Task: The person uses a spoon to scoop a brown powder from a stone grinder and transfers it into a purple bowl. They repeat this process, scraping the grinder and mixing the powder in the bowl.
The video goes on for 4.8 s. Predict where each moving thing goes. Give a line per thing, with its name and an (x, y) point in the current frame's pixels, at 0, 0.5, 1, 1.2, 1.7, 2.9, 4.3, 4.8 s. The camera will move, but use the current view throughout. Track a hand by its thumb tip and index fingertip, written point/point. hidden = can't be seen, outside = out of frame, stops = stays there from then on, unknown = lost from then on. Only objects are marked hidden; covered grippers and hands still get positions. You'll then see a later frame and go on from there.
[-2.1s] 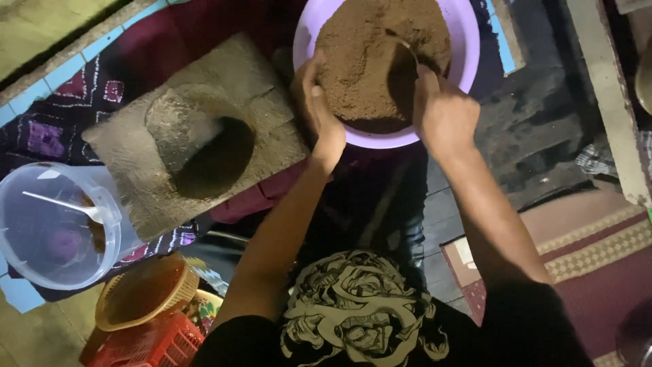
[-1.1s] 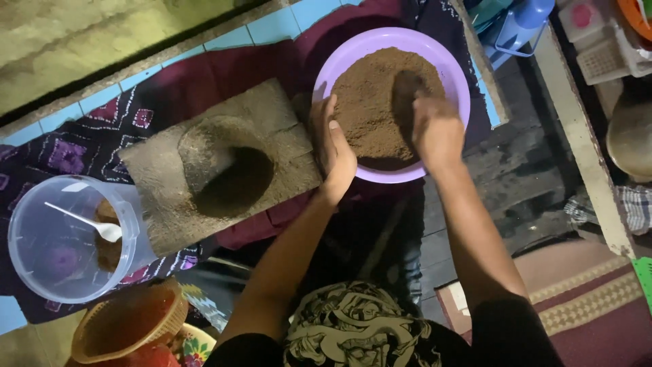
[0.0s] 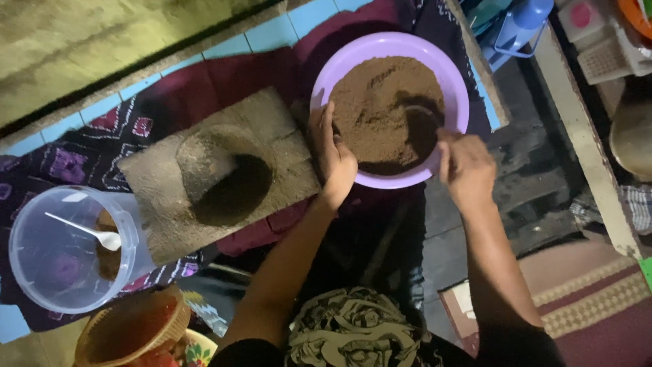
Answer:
metal spoon: (428, 114) (431, 126) (417, 120) (409, 122) (445, 117) (396, 150) (421, 121) (397, 118)
left hand: (333, 135)/(330, 101) (337, 147)/(326, 110) (343, 147)/(321, 110) (334, 138)/(304, 115) (328, 150)/(308, 123) (339, 148)/(335, 144) (339, 153)/(331, 138) (339, 142)/(331, 136)
right hand: (440, 144)/(440, 142) (464, 136)/(455, 142) (448, 132)/(435, 133) (438, 136)/(426, 137) (446, 126)/(444, 129) (420, 168)/(410, 163) (417, 139)/(418, 142) (403, 136)/(401, 133)

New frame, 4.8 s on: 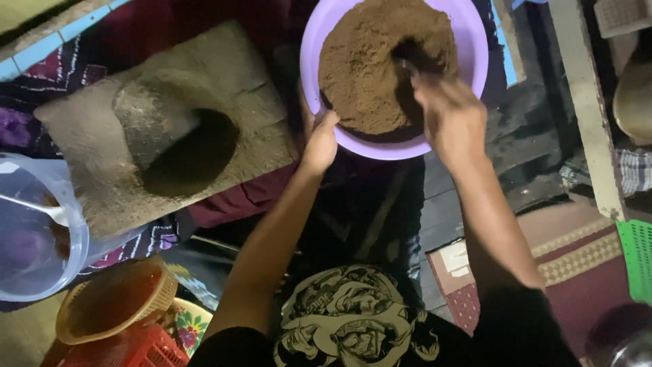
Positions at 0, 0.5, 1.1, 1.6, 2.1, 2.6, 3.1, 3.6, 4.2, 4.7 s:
metal spoon: (410, 68) (410, 77) (404, 79) (417, 84) (397, 65) (392, 84) (439, 56) (450, 96) (402, 84) (412, 90)
left hand: (337, 98)/(328, 91) (338, 91)/(325, 80) (335, 99)/(317, 80) (331, 101)/(314, 79) (339, 106)/(303, 75) (335, 100)/(314, 81) (335, 99)/(321, 84) (336, 97)/(320, 80) (339, 111)/(304, 74) (340, 114)/(304, 78)
right hand: (416, 91)/(413, 88) (438, 100)/(432, 99) (417, 111)/(412, 100) (417, 96)/(429, 117) (396, 90)/(400, 88) (412, 105)/(403, 99) (430, 86)/(430, 93) (499, 125)/(495, 139) (414, 125)/(409, 113) (409, 107)/(406, 102)

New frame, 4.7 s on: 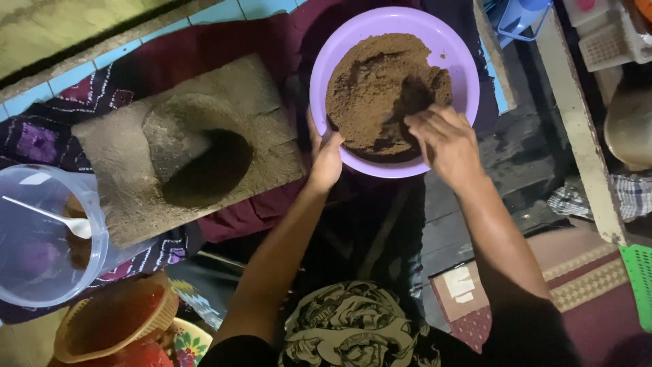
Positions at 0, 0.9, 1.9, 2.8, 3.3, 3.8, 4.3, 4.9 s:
metal spoon: (410, 114) (427, 103) (416, 95) (405, 57) (380, 136) (383, 115) (371, 119) (415, 119)
right hand: (407, 129)/(404, 125) (427, 115)/(421, 116) (435, 106)/(425, 104) (411, 60)/(403, 63) (416, 153)/(409, 152) (413, 127)/(404, 127) (398, 121)/(392, 125) (461, 127)/(454, 130)

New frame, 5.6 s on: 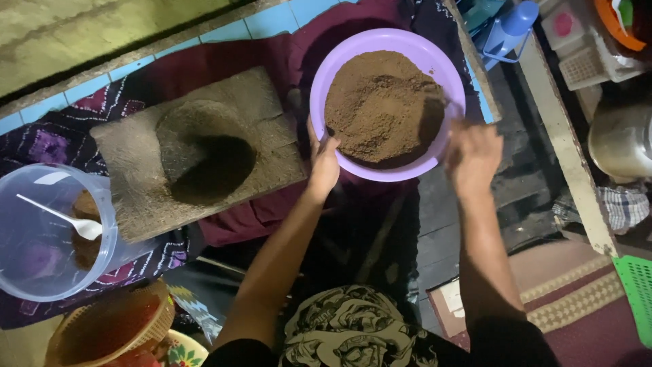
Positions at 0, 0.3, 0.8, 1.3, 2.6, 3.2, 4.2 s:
metal spoon: (446, 106) (412, 126) (381, 117) (434, 87) (435, 114) (415, 65) (386, 146)
right hand: (455, 134)/(454, 138) (421, 164)/(417, 154) (396, 143)/(392, 135) (455, 99)/(449, 103) (439, 136)/(436, 128) (441, 80)/(430, 78) (420, 144)/(413, 144)

